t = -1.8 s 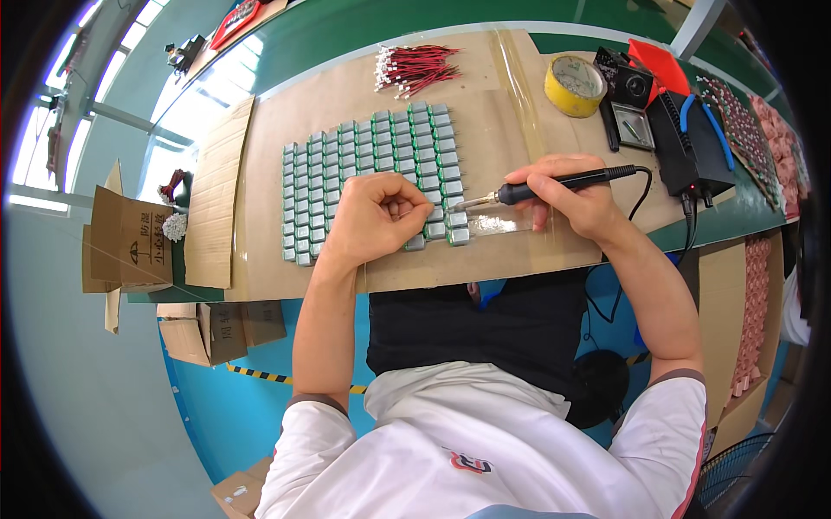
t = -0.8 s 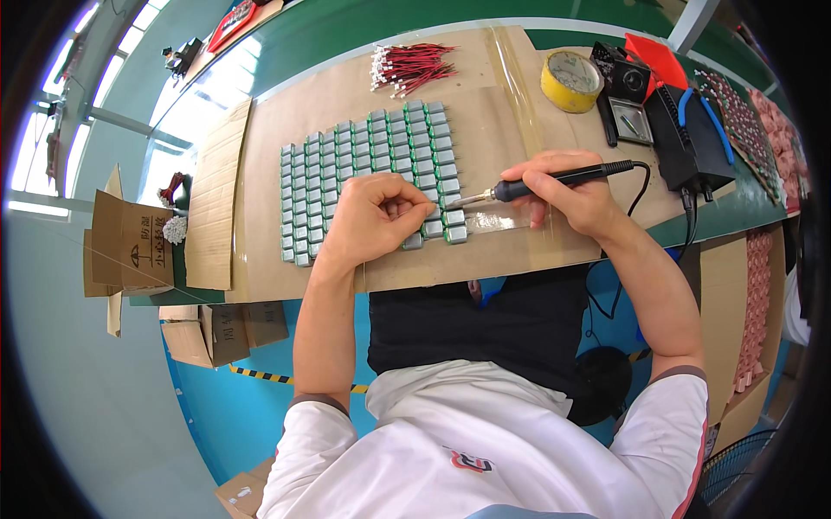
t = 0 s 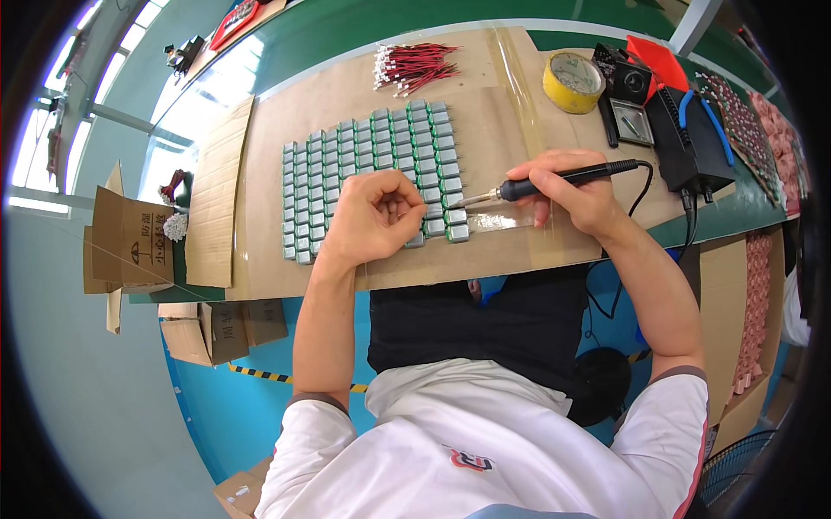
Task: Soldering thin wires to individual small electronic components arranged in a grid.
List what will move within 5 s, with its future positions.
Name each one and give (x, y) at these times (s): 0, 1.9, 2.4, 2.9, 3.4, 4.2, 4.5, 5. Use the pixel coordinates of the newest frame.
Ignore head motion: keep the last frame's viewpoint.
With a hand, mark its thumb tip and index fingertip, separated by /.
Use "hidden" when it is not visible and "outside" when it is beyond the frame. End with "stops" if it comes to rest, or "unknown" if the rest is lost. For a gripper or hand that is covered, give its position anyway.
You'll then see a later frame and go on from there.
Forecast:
thin silver solder wire: (430, 208) (437, 210) (438, 210) (439, 211) (441, 217) (442, 221) stops
left hand: (419, 211)/(412, 211) (425, 213)/(420, 212) (424, 214)/(420, 213) (426, 213)/(420, 213) (426, 217)/(422, 216) (429, 220)/(428, 217) (432, 222)/(430, 218) (433, 222)/(435, 217)

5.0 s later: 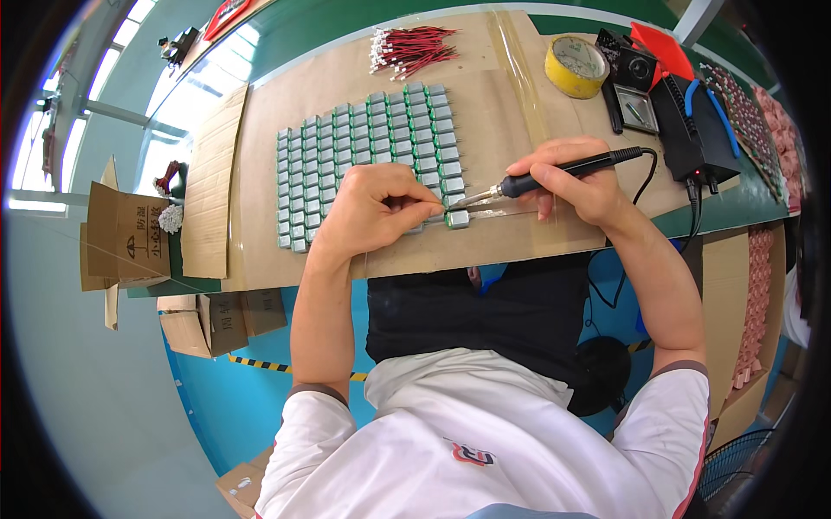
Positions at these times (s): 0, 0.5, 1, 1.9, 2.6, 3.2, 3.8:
black soldering iron: (548, 175) (558, 184) (557, 190) (553, 194) stops
thin silver solder wire: (444, 209) (428, 188) (428, 221) (436, 221) (438, 219) (441, 218) (442, 225)
left hand: (431, 209)/(433, 203) (414, 194)/(415, 182) (420, 225)/(412, 234) (428, 224)/(422, 232) (429, 223)/(423, 231) (430, 222)/(425, 229) (433, 231)/(426, 243)
right hand: (535, 171)/(516, 175) (545, 175)/(523, 175) (546, 180)/(524, 180) (542, 188)/(521, 186) (540, 188)/(521, 188) unknown

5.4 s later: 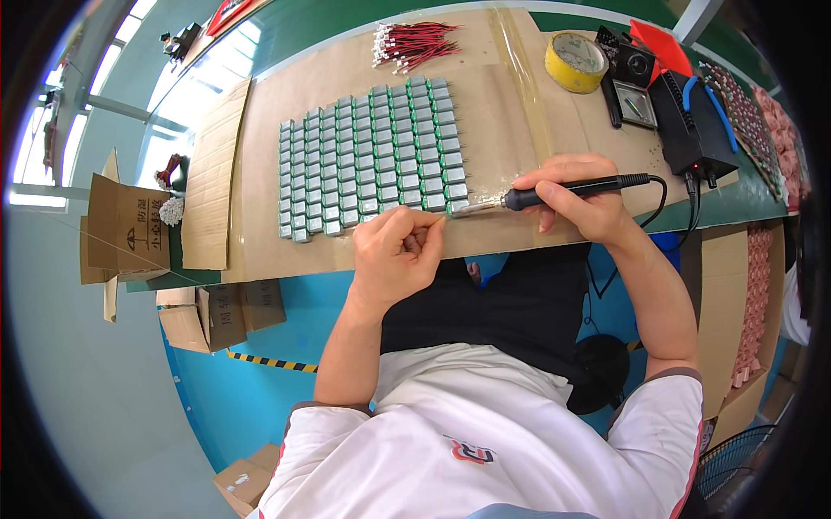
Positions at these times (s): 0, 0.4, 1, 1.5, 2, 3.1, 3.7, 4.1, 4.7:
black soldering iron: hidden (555, 179) (518, 96) (492, 102) (489, 106) (496, 100) (551, 139) stops
left hand: (437, 219)/(431, 229) (427, 213)/(422, 221) (263, 183)/(262, 185) (292, 174)/(283, 165) (293, 173)/(285, 163) (296, 177)/(290, 169) (321, 249)/(283, 200) (323, 245)/(287, 199) (286, 192)/(266, 179)

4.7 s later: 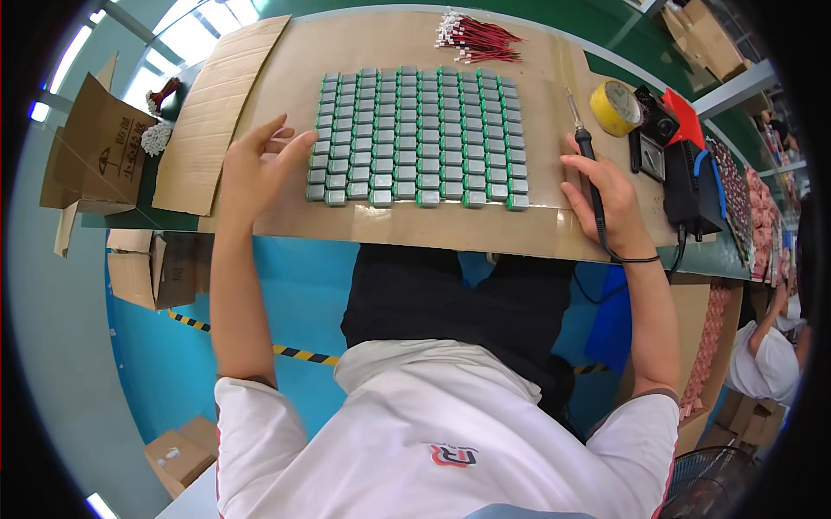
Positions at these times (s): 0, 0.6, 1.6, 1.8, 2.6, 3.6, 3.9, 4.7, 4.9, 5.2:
black soldering iron: (591, 169) (578, 168) (564, 162) (563, 163) (557, 176) (556, 170) (558, 169) (522, 45) (516, 48) (523, 58)
left hand: (315, 142)/(287, 123) (357, 138)/(319, 107) (328, 207)/(317, 138) (330, 208)/(320, 144) (332, 203)/(321, 146) (333, 212)/(323, 153) (332, 208)/(321, 152) (411, 23)/(407, 16) (428, 25)/(424, 16) (419, 22)/(414, 20)
right hand: (572, 188)/(569, 160) (561, 188)/(556, 158) (526, 222)/(537, 153) (527, 220)/(536, 155) (526, 230)/(532, 165) (524, 230)/(530, 160) (528, 228)/(532, 159) (503, 46)/(492, 34) (501, 56)/(491, 43) (511, 67)/(496, 55)

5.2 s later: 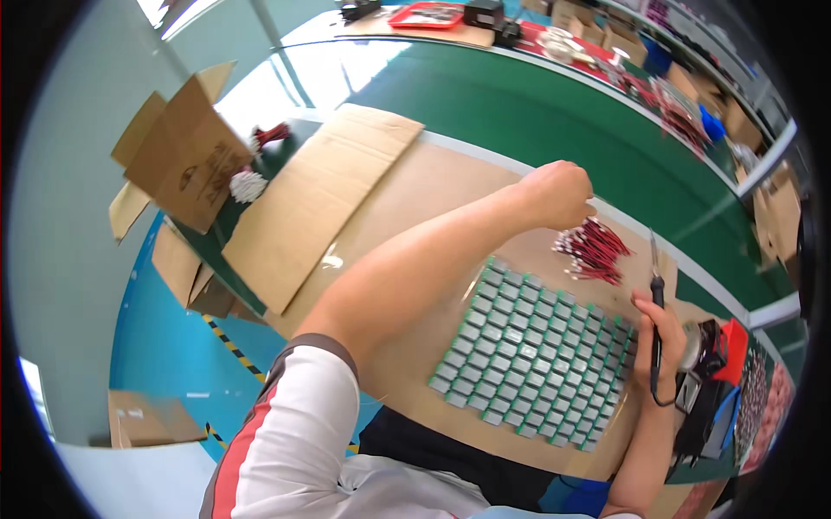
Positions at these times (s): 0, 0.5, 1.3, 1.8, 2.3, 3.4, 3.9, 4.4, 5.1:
black soldering iron: (657, 315) (655, 313) (652, 320) (649, 320) (648, 319) (660, 321) (653, 323) (640, 334) (686, 338)
single red and black wire with white connector: hidden hidden hidden hidden hidden (608, 312) (587, 330) (568, 347) (508, 251)
left hand: (585, 211)/(578, 199) (253, 155)/(251, 146) (564, 250)/(560, 240) (552, 249)/(549, 246) (548, 256)/(548, 247) (567, 317)/(573, 314) (512, 465)/(500, 455) (516, 487)/(522, 470) (504, 273)/(506, 267)
right hand: (644, 317)/(640, 304) (641, 308)/(641, 296) (636, 313)/(644, 303) (632, 315)/(640, 305) (632, 313)/(639, 304) (631, 320)/(645, 291) (622, 326)/(634, 301) (607, 339)/(619, 314) (657, 336)/(663, 322)

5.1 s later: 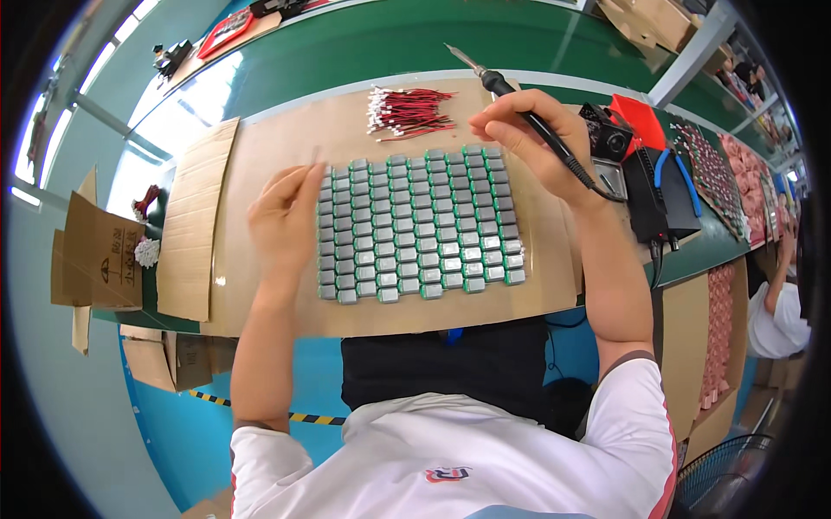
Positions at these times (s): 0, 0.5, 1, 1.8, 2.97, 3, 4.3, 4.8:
black soldering iron: (526, 114) (493, 164) (497, 161) (391, 138) (399, 151) (399, 152) (392, 169) (392, 169)
single red and black wire with white connector: (316, 158) (321, 233) (333, 217) (357, 183) (327, 172) stops
left hand: (321, 175)/(326, 172) (314, 199)/(331, 204) (323, 197)/(339, 204) (354, 195)/(357, 194) (321, 177)/(321, 180) stops
right hand: (489, 132)/(485, 117) (481, 190)/(470, 163) (486, 188)/(474, 162) (370, 171)/(359, 151) (393, 161)/(377, 142) (395, 162)/(378, 142) (390, 182)/(373, 157) (390, 183)/(373, 158)

